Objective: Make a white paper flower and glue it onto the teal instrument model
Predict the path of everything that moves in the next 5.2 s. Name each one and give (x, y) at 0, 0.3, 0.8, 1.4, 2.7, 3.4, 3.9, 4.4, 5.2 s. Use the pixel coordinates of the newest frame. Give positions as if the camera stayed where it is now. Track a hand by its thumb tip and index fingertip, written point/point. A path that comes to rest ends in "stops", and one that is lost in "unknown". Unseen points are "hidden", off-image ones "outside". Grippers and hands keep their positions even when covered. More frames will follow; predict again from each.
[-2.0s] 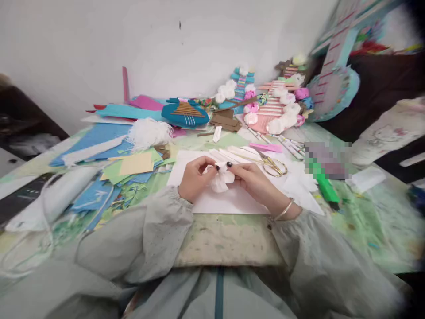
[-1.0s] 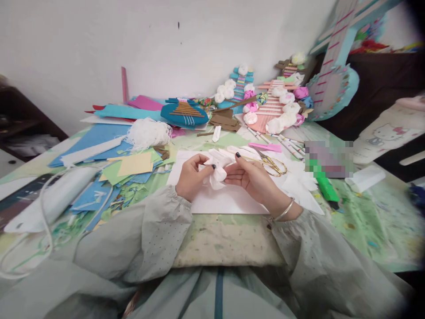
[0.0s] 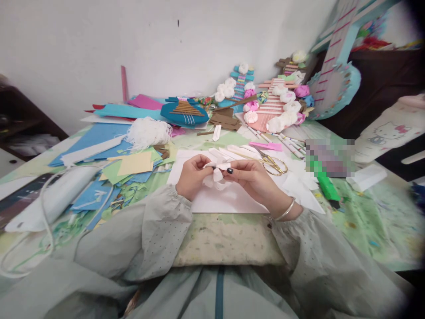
left hand: (215, 170)/(212, 166) (218, 167)/(215, 164) (218, 162)/(215, 170) (220, 165)/(220, 167) (222, 165)/(221, 166) (218, 163)/(213, 173) (222, 165)/(222, 165) (218, 163)/(217, 163) (212, 159)/(213, 161)
right hand: (229, 172)/(227, 172) (232, 177)/(233, 179) (229, 180)/(229, 184) (226, 168)/(222, 174) (231, 162)/(227, 166) (224, 177)/(223, 178) (230, 162)/(223, 170) (223, 173)/(220, 175) (231, 160)/(225, 172)

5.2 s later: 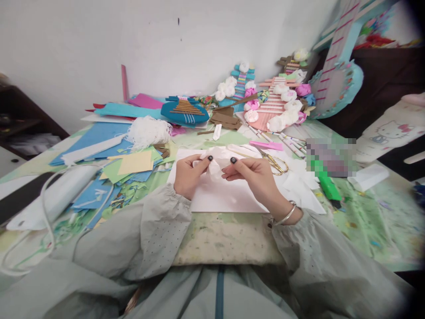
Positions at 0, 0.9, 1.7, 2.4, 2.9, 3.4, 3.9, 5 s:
white paper flower: (212, 171) (221, 170) (219, 167) (224, 172) stops
left hand: (212, 158)/(213, 161) (216, 160)/(216, 166) (216, 159)/(214, 160) (222, 163)/(223, 162) (220, 165)/(222, 164) (222, 168)/(222, 165) (220, 172)/(220, 167) (222, 167)/(218, 162)
right hand: (232, 160)/(225, 171) (229, 172)/(233, 176) (237, 158)/(237, 160) (234, 164)/(237, 167) (230, 171)/(232, 161) (231, 173)/(229, 169) (233, 171)/(231, 173) (231, 172)/(230, 170)

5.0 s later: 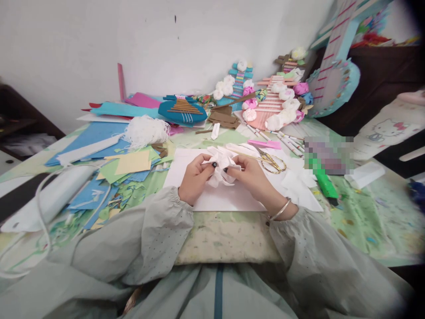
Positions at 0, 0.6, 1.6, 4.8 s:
white paper flower: (220, 169) (222, 168) (220, 175) (227, 164)
right hand: (229, 171)/(228, 169) (231, 170)/(231, 170) (229, 173)/(228, 170) (314, 129)/(306, 142)

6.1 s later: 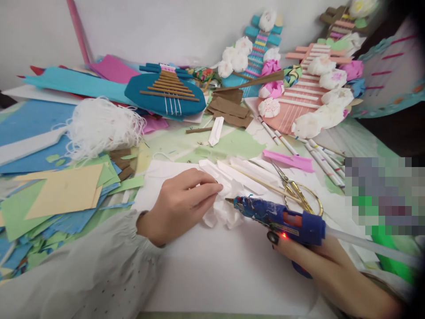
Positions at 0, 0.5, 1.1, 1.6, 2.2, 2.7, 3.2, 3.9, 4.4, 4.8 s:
white paper flower: (223, 206) (225, 203) (226, 204) (228, 205) (230, 205) (229, 204) (229, 204) (228, 206) (231, 209) (231, 209)
blue hot glue gun: hidden (286, 221) (287, 221) (290, 221) (293, 225) (292, 225) (292, 227) (293, 230) (299, 235) (294, 233)
left hand: (214, 191)/(224, 192) (216, 196)/(224, 197) (219, 195)/(226, 200) (220, 198)/(229, 201) (215, 200)/(228, 204) (216, 201)/(228, 206) (216, 202)/(227, 205) (216, 197)/(230, 185) (223, 203)/(237, 191) (224, 204)/(237, 196)

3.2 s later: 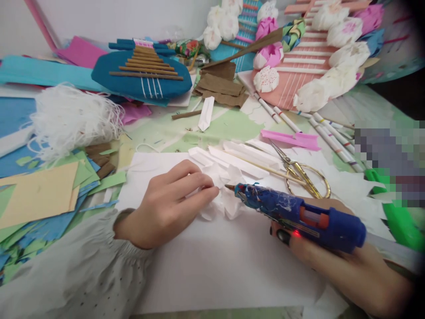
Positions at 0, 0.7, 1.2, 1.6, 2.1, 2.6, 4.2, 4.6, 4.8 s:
blue hot glue gun: (297, 215) (297, 218) (306, 224) (300, 222) (305, 224) (302, 223) (296, 219) stops
left hand: (208, 193)/(220, 196) (206, 188)/(220, 171) (215, 193)/(230, 179) (217, 194)/(230, 183) (216, 194)/(231, 185) (217, 196)/(232, 185) (216, 185)/(226, 182) (214, 182)/(223, 183) (214, 182)/(223, 182)

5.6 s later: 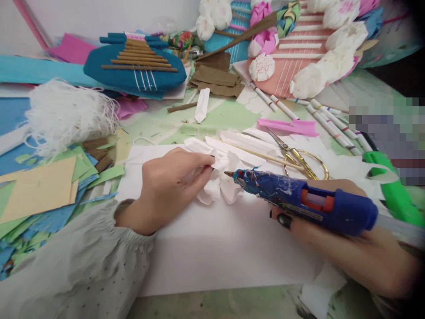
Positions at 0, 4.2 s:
white paper flower: (220, 179) (216, 193)
left hand: (208, 166)/(218, 166) (199, 214)/(218, 198)

